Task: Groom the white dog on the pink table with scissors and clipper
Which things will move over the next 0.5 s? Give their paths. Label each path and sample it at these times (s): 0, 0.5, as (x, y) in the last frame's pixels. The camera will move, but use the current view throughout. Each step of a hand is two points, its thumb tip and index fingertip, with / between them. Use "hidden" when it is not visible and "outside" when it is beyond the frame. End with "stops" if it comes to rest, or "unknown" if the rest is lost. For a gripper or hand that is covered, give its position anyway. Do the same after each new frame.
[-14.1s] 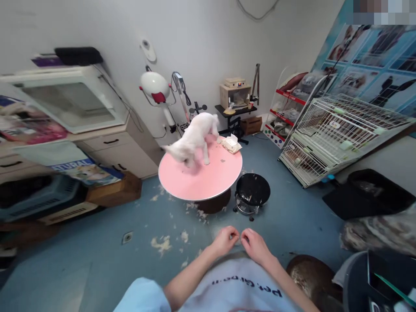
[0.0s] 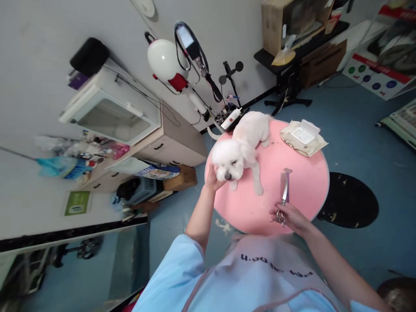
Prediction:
metal grooming scissors: (283, 205) (234, 201)
small white dog: (239, 149) (231, 155)
left hand: (215, 160)/(227, 162) (226, 159)/(228, 156)
right hand: (273, 204)/(275, 206) (222, 207)/(229, 199)

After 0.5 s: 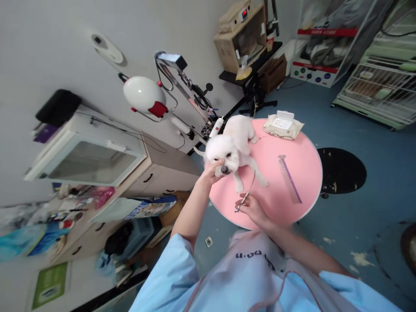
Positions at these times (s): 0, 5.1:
metal grooming scissors: (246, 197) (245, 148)
small white dog: (230, 149) (218, 150)
left hand: (226, 159)/(226, 157) (216, 152)/(223, 150)
right hand: (236, 206)/(240, 197) (250, 166)/(249, 161)

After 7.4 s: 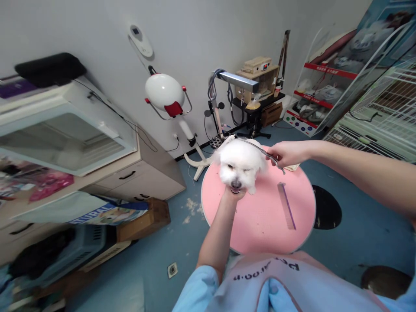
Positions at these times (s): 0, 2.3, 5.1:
metal grooming scissors: (265, 153) (261, 147) (249, 145)
right hand: (277, 171)/(272, 165) (278, 161)/(274, 157) (269, 148)/(267, 146)

